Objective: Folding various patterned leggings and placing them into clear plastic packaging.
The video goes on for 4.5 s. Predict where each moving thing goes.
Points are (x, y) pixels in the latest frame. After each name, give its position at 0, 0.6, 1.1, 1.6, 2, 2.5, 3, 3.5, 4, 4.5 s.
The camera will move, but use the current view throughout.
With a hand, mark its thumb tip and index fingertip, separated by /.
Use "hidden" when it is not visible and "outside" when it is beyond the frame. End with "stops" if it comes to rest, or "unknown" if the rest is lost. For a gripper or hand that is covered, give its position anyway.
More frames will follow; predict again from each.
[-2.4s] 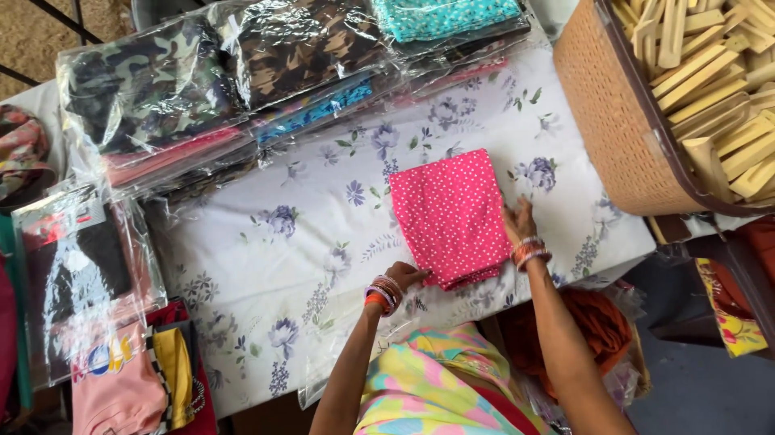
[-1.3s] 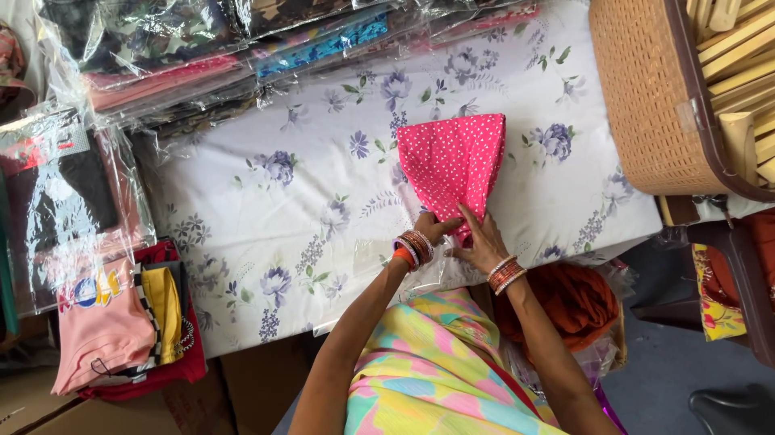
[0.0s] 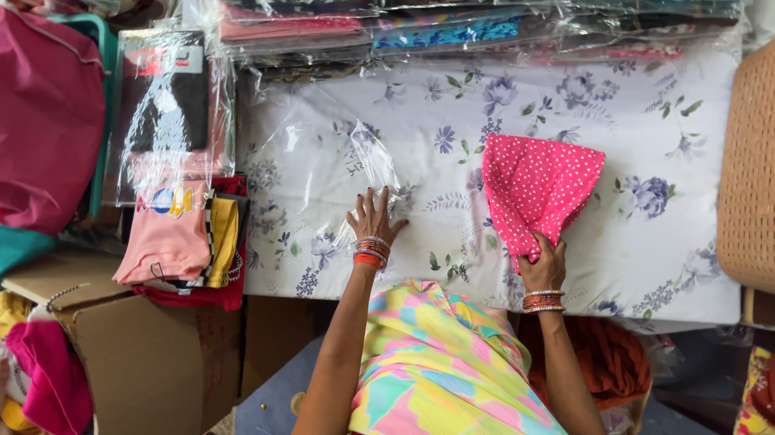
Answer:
pink polka-dot leggings: (539, 191) (539, 187) (537, 190) (536, 195) (550, 202) (458, 216) (460, 238) (454, 254) (488, 249) (480, 253)
clear plastic bag: (333, 175) (352, 178) (344, 184) (357, 195) (376, 212) (348, 211) (333, 199) (364, 180) (386, 196) (406, 189)
left hand: (404, 222)/(384, 188) (419, 216)/(415, 196) (413, 205)/(422, 188) (419, 210)/(442, 181) (415, 225)/(432, 215) (408, 210)/(429, 190) (414, 207)/(444, 179) (441, 197)/(479, 174) (442, 219)/(452, 218) (453, 217)/(486, 186)
right hand: (517, 254)/(534, 230) (514, 253)/(536, 225) (518, 252)/(538, 219) (520, 254)/(537, 222) (562, 237)/(567, 197) (503, 267)/(495, 231) (515, 290)/(486, 264) (493, 290)/(476, 285) (521, 292)/(545, 244) (518, 292)/(501, 271)

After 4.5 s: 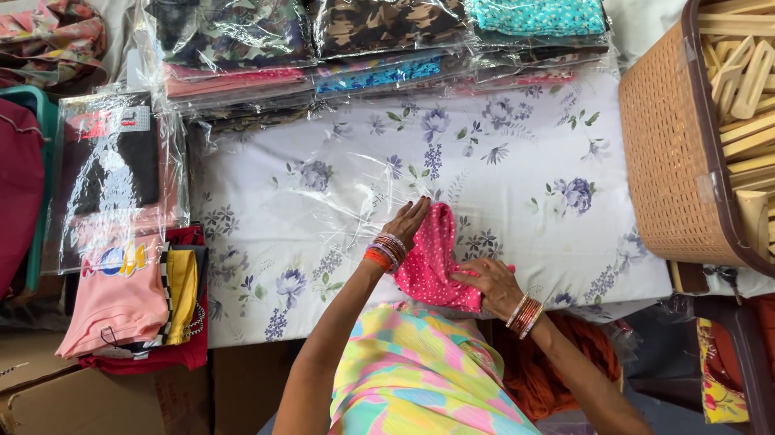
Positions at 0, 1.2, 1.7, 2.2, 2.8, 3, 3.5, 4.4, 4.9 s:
pink polka-dot leggings: (434, 260) (431, 246) (419, 250) (422, 257) (353, 218) (325, 203) (388, 211) (394, 221) (398, 235)
clear plastic bag: (349, 196) (336, 184) (324, 202) (328, 194) (333, 199) (322, 198) (390, 206) (396, 221) (399, 235)
left hand: (404, 232)/(428, 199) (371, 241)/(392, 221) (365, 276)/(381, 231) (395, 232)/(407, 204) (390, 232)/(400, 198) (393, 236)/(403, 207) (474, 254)/(484, 213) (345, 262)/(329, 242) (341, 247)/(316, 233)
right hand: (473, 290)/(454, 273) (470, 270)/(461, 265) (454, 278)/(448, 269) (473, 287)/(442, 264) (405, 245)/(397, 226) (379, 233)/(380, 222) (424, 225)/(427, 203) (433, 275)/(419, 264) (436, 249)/(436, 216)

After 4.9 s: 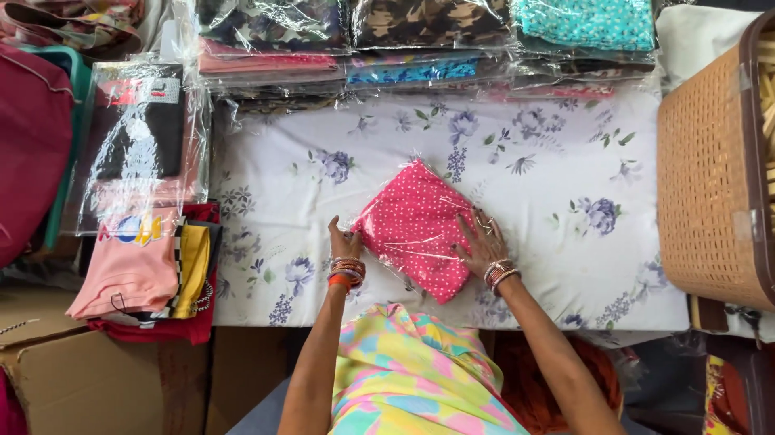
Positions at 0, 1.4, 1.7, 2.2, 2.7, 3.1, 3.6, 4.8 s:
pink polka-dot leggings: (419, 227) (422, 218) (413, 212) (411, 208) (404, 210) (404, 212) (410, 214) (442, 201)
clear plastic bag: (419, 227) (418, 219) (418, 217) (416, 212) (409, 213) (407, 213) (413, 220) (443, 209)
left hand: (359, 232)/(336, 215) (348, 227)/(344, 222) (348, 226)/(343, 221) (405, 228)/(389, 200) (459, 294)/(467, 256) (439, 276)/(460, 259) (413, 248)/(399, 221) (395, 246)/(380, 229)
right hand: (455, 246)/(460, 213) (426, 280)/(422, 248) (420, 273)/(419, 240) (426, 247)/(422, 212) (401, 214)/(401, 186) (393, 200)/(400, 170) (423, 248)/(423, 218) (498, 263)/(500, 258)

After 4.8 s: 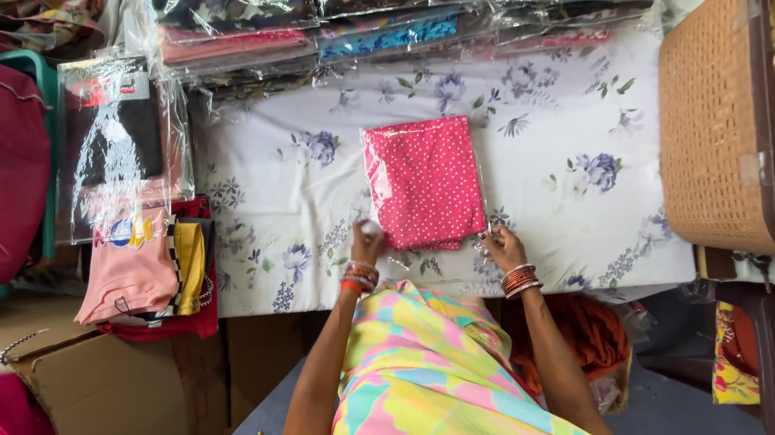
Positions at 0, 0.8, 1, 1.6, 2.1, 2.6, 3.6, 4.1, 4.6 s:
pink polka-dot leggings: (424, 184) (423, 186) (420, 184) (402, 185) (394, 187) (390, 192) (406, 231) (415, 211) (476, 155)
clear plastic bag: (425, 191) (424, 189) (421, 186) (401, 187) (393, 190) (390, 194) (406, 231) (415, 211) (474, 155)
left hand: (382, 234)/(365, 218) (373, 255)/(366, 253) (363, 243)/(355, 242) (348, 223)/(322, 216) (338, 220)/(308, 208) (337, 217)/(309, 203) (364, 251)/(348, 227) (373, 240)/(354, 215) (427, 181)/(403, 150)
right hand: (485, 239)/(487, 233) (487, 236)/(488, 234) (485, 233)/(486, 230) (445, 251)/(445, 246) (446, 156)/(458, 127) (437, 166)/(448, 137) (448, 250)/(476, 217) (462, 206)/(481, 182) (527, 159)/(535, 136)

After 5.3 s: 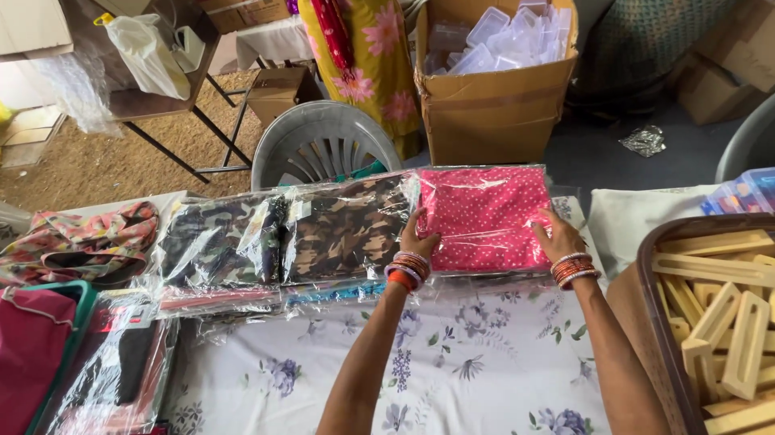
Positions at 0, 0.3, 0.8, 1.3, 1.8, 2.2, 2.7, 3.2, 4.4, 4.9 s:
pink polka-dot leggings: (483, 219) (490, 218) (488, 217) (490, 214) (495, 213) (499, 216) (493, 214) (502, 211) (513, 220) (511, 220)
clear plastic bag: (482, 219) (489, 218) (486, 217) (489, 214) (492, 214) (496, 217) (491, 215) (503, 212) (514, 221) (513, 220)
left hand: (438, 234)/(425, 204) (445, 235)/(427, 206) (404, 220)/(391, 202) (433, 252)/(430, 233) (420, 201)/(422, 208) (408, 180)/(396, 175) (406, 164)/(397, 157) (393, 218)/(392, 197) (420, 271)/(432, 242) (385, 232)/(379, 234)
right hand: (536, 223)/(542, 208) (529, 227)/(540, 203) (438, 266)/(434, 231) (449, 238)/(429, 225) (471, 224)/(470, 215) (483, 232)/(479, 222) (485, 239)/(480, 231) (454, 253)/(442, 225) (470, 244)/(463, 233) (466, 242)/(458, 230)

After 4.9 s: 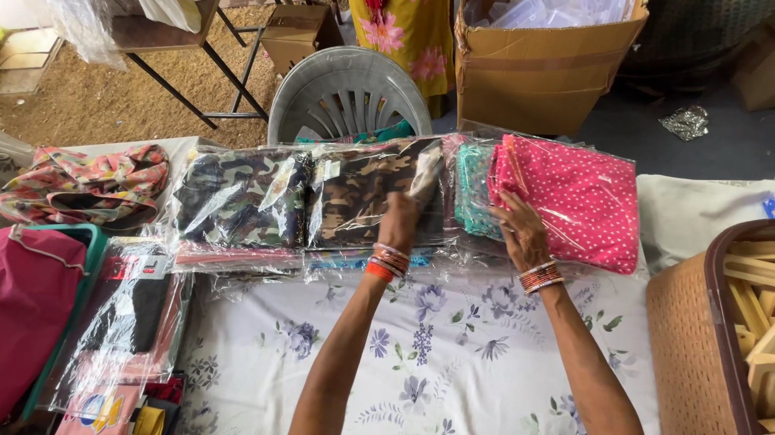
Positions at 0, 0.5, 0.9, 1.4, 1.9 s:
pink polka-dot leggings: (566, 203) (542, 198) (547, 190) (544, 196) (544, 196)
clear plastic bag: (566, 203) (539, 198) stops
left hand: (411, 204)/(403, 205) (399, 216)/(400, 207) (453, 269)/(447, 218) (450, 250)/(455, 219) (419, 338)/(423, 309)
right hand: (500, 220)/(492, 207) (476, 232)/(457, 224) (475, 253)/(463, 218) (462, 258)/(462, 213) (521, 259)/(545, 215)

